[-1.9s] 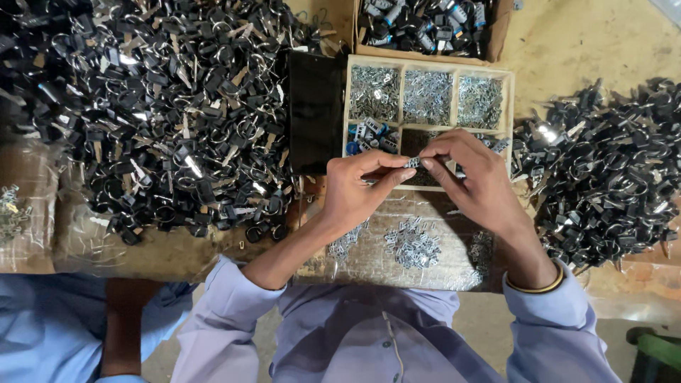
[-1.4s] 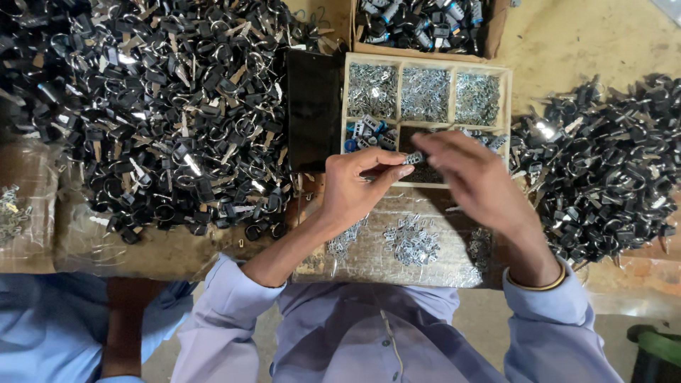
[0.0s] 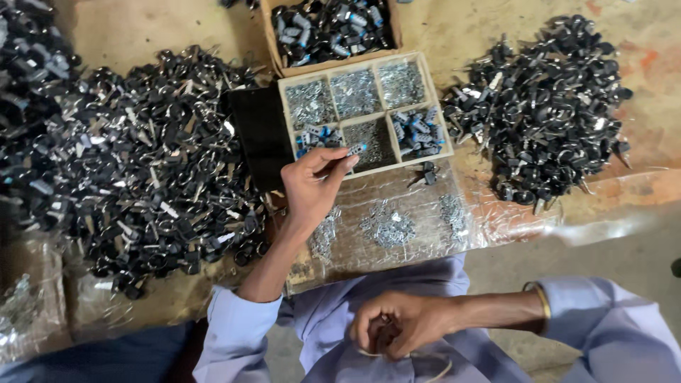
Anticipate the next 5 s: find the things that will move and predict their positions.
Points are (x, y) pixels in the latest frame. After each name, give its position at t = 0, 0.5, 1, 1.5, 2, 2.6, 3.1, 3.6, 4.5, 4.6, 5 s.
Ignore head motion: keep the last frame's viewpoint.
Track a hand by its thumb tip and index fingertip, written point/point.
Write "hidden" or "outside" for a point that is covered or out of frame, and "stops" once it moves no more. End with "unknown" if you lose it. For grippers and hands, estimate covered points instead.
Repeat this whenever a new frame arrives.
silver lock cylinder with blue end: (356, 150) (360, 148) (358, 148) (307, 206) (318, 271) (355, 265) (362, 258) stops
left hand: (351, 160)/(347, 152) (354, 158)/(350, 151) (353, 157)/(348, 150) (304, 217)/(293, 207) (319, 282)/(308, 271) (356, 275)/(348, 263) (359, 271)/(354, 259) (360, 269)/(357, 258) stops

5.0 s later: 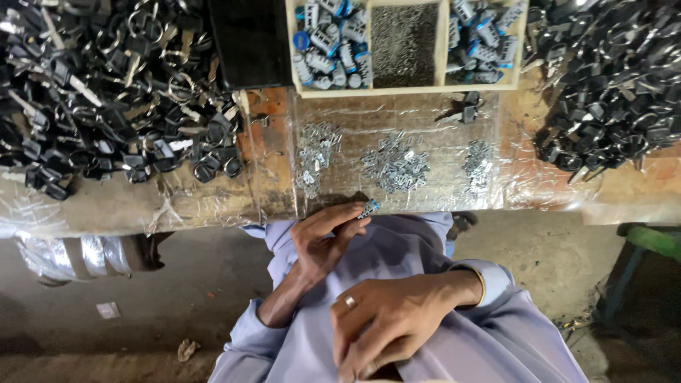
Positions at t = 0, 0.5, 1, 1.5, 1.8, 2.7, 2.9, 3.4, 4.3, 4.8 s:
silver lock cylinder with blue end: (368, 210) (371, 207) (370, 208) (371, 208) (365, 211) (311, 221) (314, 217) (316, 221) (317, 224) (360, 218)
left hand: (359, 221)/(357, 207) (363, 218)/(360, 206) (365, 219)/(361, 207) (361, 221)/(358, 208) (358, 222)/(353, 210) (311, 233)/(300, 223) (314, 230)/(303, 217) (316, 233)/(305, 221) (316, 233)/(305, 223) (356, 231)/(348, 216)
right hand: (369, 381)/(352, 381) (451, 203)/(474, 182) (444, 219)/(467, 186) (421, 223)/(424, 217) (383, 220)/(386, 212) (327, 206)/(326, 181) (338, 216)/(346, 177) (331, 234)/(329, 193) (341, 233)/(342, 190) (386, 227)/(387, 222)

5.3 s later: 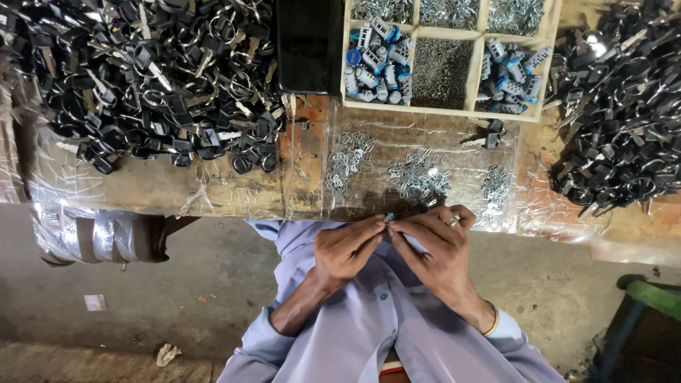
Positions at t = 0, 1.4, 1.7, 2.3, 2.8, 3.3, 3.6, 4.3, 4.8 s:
silver lock cylinder with blue end: (388, 219) (369, 219) (372, 220) (365, 219) (387, 217) (413, 224) (432, 225) (402, 219) (397, 215)
left hand: (380, 234)/(378, 221) (367, 231)/(359, 217) (362, 233)/(359, 223) (362, 230)/(355, 214) (381, 230)/(377, 215) (398, 238)/(401, 226) (419, 241)/(422, 228) (395, 231)/(391, 216) (392, 228)/(386, 214)
right hand: (393, 234)/(398, 223) (389, 236)/(384, 228) (378, 234)/(383, 225) (394, 231)/(396, 226) (396, 229)/(406, 218) (414, 239)/(423, 233) (438, 247)/(440, 234) (465, 230)/(494, 197) (427, 235)/(431, 225)

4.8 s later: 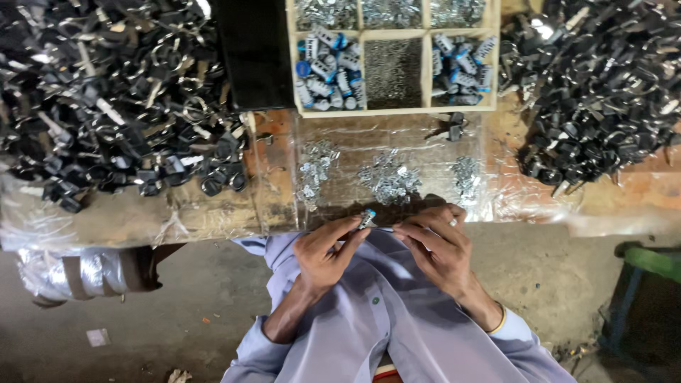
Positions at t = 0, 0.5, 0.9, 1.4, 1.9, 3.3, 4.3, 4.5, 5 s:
silver lock cylinder with blue end: (366, 219) (365, 221) (367, 224) (365, 224) (363, 224) (365, 240) hidden hidden hidden
black-headed keys on a ring: (452, 128) (452, 128) (452, 128) (452, 128) (474, 175) hidden hidden hidden hidden
left hand: (363, 233)/(354, 220) (357, 238)/(354, 227) (358, 240)/(361, 229) (366, 249)/(371, 237) (365, 238)/(362, 220) (361, 241)/(324, 241) (340, 261)/(320, 257) (340, 238)/(327, 239) (441, 110)/(446, 96)
right hand: (397, 236)/(398, 225) (373, 236)/(380, 215) (376, 244)/(375, 219) (374, 260)/(380, 234) (462, 185)/(478, 175) (390, 248)/(386, 241) outside (541, 66)/(544, 47) (582, 118)/(590, 115)

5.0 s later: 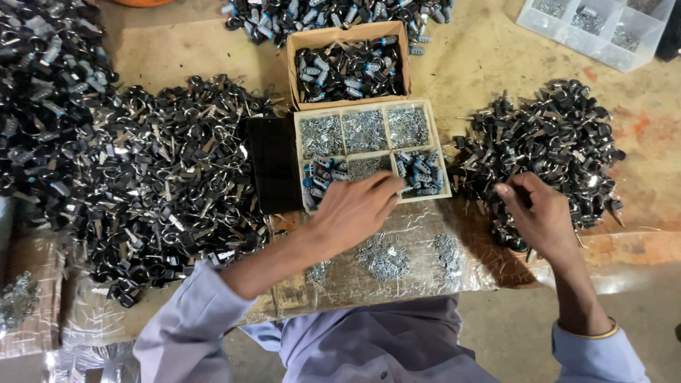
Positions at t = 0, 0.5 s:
left hand: (394, 198)/(397, 189) (393, 163)/(406, 162)
right hand: (502, 194)/(510, 192) (460, 215)/(483, 216)

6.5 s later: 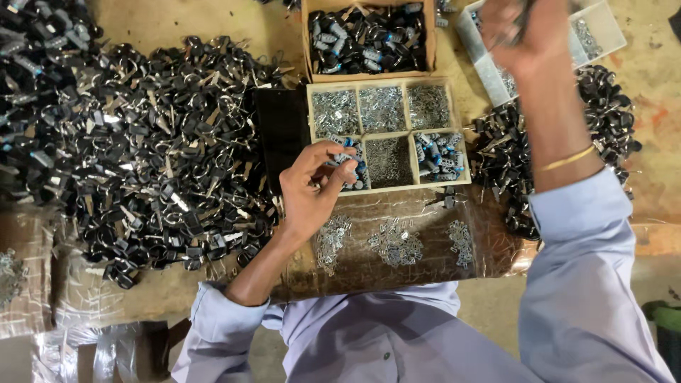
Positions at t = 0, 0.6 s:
dark clump of tiny springs: (518, 21) (396, 154)
right hand: outside (390, 113)/(400, 142)

